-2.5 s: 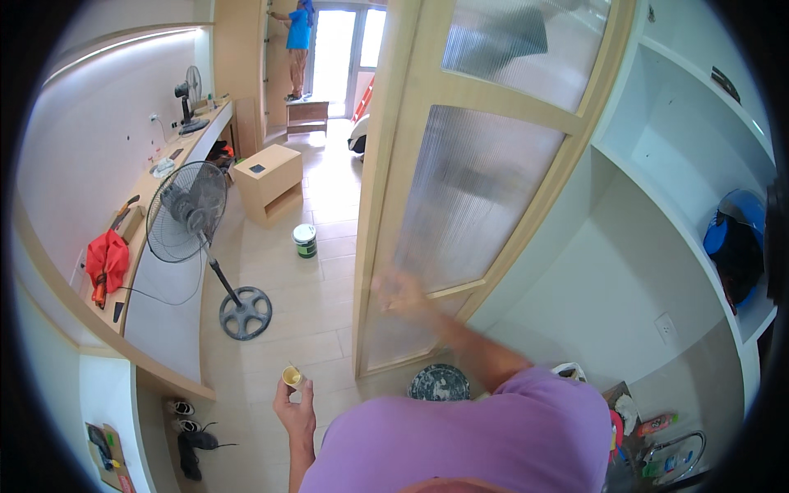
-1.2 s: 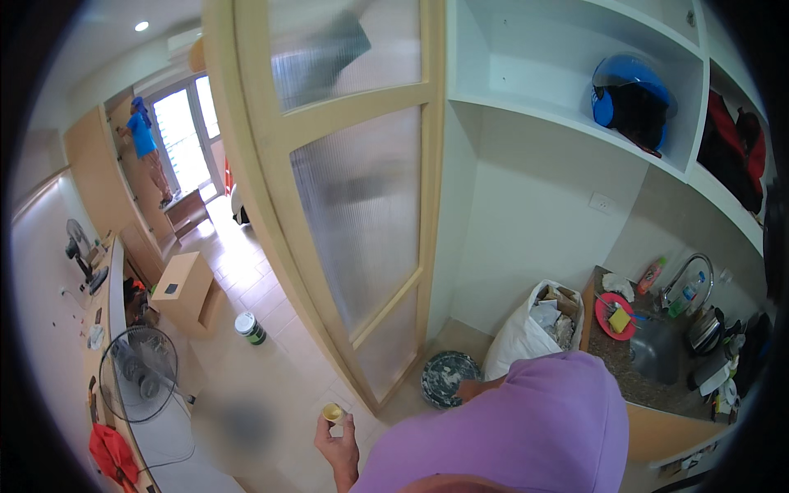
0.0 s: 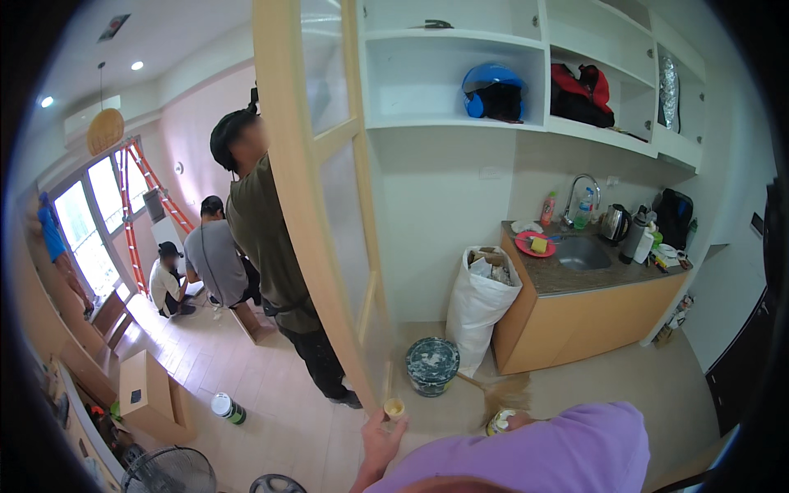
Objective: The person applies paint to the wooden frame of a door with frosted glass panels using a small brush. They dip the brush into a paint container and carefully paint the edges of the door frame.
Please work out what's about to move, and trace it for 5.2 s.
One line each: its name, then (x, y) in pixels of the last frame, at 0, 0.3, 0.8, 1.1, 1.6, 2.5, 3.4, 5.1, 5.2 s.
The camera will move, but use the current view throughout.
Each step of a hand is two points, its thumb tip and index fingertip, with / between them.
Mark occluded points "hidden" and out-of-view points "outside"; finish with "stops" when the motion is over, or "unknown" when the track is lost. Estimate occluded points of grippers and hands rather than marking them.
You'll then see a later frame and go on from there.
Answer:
small cup of yellow paint: (393, 408) (404, 423) (469, 472) (492, 456) (487, 481) (443, 470) (573, 405) hidden hidden
left hand: (406, 420)/(397, 409) (418, 430)/(407, 420) (483, 478)/(465, 469) (502, 465)/(488, 452) (496, 492)/(484, 474) (454, 478)/(439, 464) (564, 419)/(574, 407) unknown
right hand: (500, 428)/(507, 428) (474, 408)/(475, 419) (519, 484)/(525, 482) (528, 491)/(531, 491) outside (510, 460)/(512, 461) outside unknown

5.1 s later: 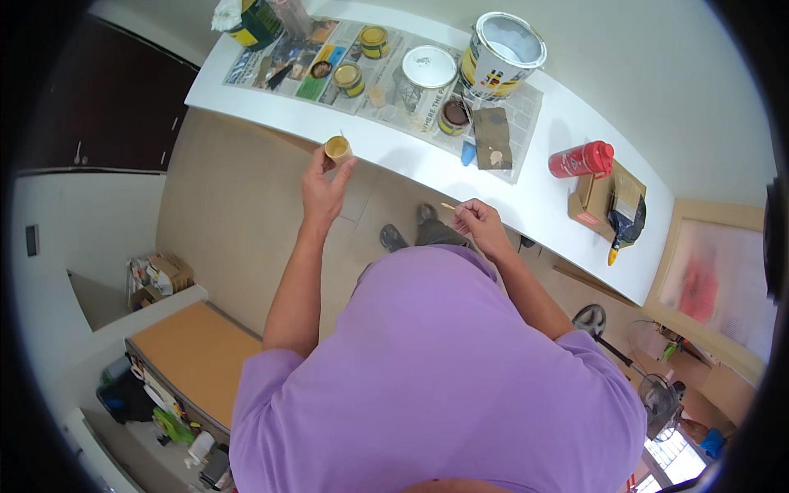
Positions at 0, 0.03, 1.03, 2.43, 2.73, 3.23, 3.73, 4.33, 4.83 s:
small cup of yellow paint: (337, 150) (330, 143) (358, 60) (353, 51) stops
small clear cup of beige paint: (377, 96) (377, 96) (377, 96) (394, 107) stops
small thin paintbrush: (451, 207) (446, 202) (392, 172) (405, 121) (401, 108) hidden hidden hidden hidden
left hand: (353, 162)/(339, 147) (348, 155)/(334, 141) (358, 74)/(366, 58) (390, 123)/(400, 102) (394, 122)/(403, 102) (393, 123)/(404, 102) (394, 123)/(404, 102) stops
right hand: (460, 209)/(456, 214) (455, 205)/(452, 209) (396, 176)/(393, 183) (412, 125)/(416, 131) (404, 113)/(409, 116) (398, 111)/(403, 116) (397, 110)/(402, 116) (402, 111)/(405, 113) (404, 110)/(409, 115)

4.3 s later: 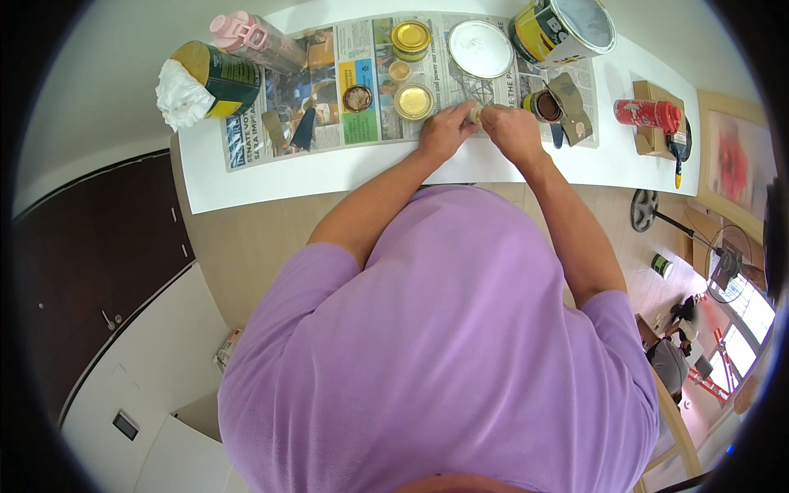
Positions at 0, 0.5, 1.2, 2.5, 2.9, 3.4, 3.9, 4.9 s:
small clear cup of beige paint: (476, 115) (475, 114) (469, 109) (470, 108) (470, 108) (470, 107) (467, 107) (454, 110)
small thin paintbrush: hidden hidden (500, 100) (486, 108) (487, 109) (488, 110) (491, 120) (486, 116)
left hand: (475, 127)/(472, 102) (475, 128)/(473, 103) (472, 120)/(463, 98) (472, 119)/(463, 98) (472, 119)/(463, 99) (471, 119)/(462, 98) (470, 118)/(460, 97) (459, 122)/(442, 98)
right hand: (486, 119)/(488, 120) (485, 116)/(490, 118) (505, 105)/(509, 106) (493, 107)/(498, 110) (496, 115)/(501, 117) (493, 116)/(500, 119) (497, 120)/(502, 125) (487, 125)/(492, 124)

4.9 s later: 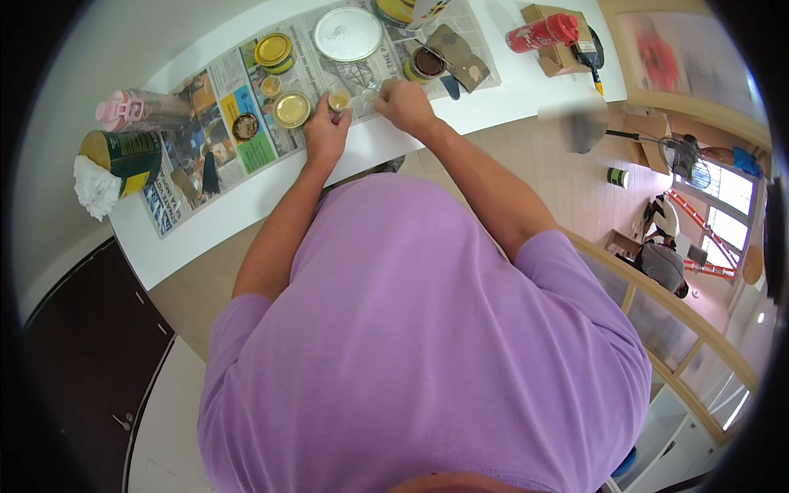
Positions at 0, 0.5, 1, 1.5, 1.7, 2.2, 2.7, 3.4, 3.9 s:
small thin paintbrush: (375, 96) (402, 95) (411, 99) (379, 96) (377, 92) (379, 127) (381, 85) (378, 95) (376, 101)
left hand: (351, 111)/(328, 95) (345, 145)/(324, 121) (350, 151)/(341, 128) (349, 149)/(343, 127) (345, 151)/(338, 128) (348, 150)/(347, 142) (375, 98)/(381, 97) (364, 107)/(369, 110) (372, 106)/(384, 106)
right hand: (378, 104)/(384, 101) (410, 96)/(416, 97) (416, 101)/(422, 101) (390, 112)/(390, 109) (386, 108)/(386, 104) (386, 131)/(385, 135) (395, 95)/(391, 103) (382, 117)/(373, 123) (390, 112)/(383, 122)

